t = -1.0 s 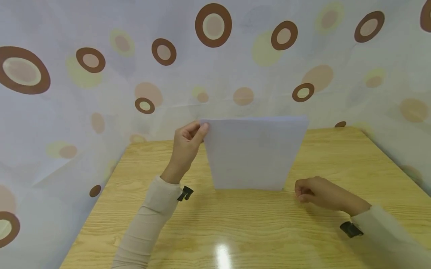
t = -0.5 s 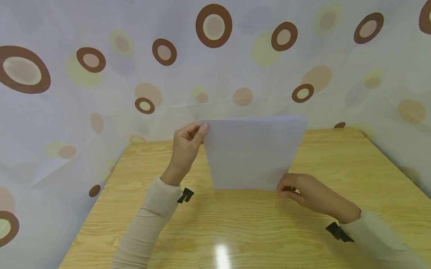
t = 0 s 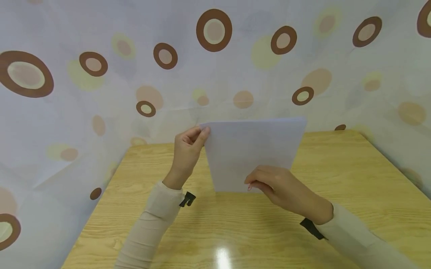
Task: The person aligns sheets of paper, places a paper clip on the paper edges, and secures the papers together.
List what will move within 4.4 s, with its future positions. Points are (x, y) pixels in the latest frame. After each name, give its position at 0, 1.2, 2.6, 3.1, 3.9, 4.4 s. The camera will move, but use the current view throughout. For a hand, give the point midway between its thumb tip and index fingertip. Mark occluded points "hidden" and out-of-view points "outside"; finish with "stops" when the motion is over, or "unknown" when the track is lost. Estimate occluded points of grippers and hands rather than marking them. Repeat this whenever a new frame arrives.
pink paper clip: (250, 187) (226, 135) (215, 124) (215, 126) stops
right hand: (252, 185) (233, 134) (219, 123) (223, 123) stops

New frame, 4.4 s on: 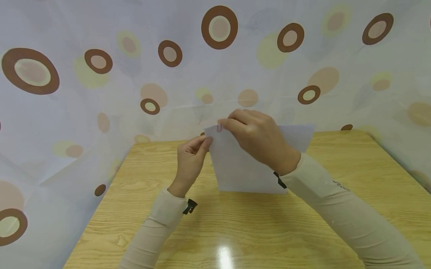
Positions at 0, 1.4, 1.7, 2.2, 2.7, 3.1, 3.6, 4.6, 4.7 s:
stack of white paper sheets: (256, 161) (257, 162) (257, 160) (257, 157) (256, 155) (256, 155) (256, 152) (252, 154) (252, 157)
pink paper clip: (219, 128) (219, 132) (220, 130) (220, 128) (222, 126) (221, 126) (222, 121) (226, 114) (227, 117)
left hand: (218, 139) (217, 140) (218, 141) (219, 150) (224, 165) (224, 177) (224, 184) (226, 189) (226, 190)
right hand: (229, 124) (237, 128) (261, 128) (295, 123) (284, 163) (284, 182) (284, 187) (288, 191) (288, 192)

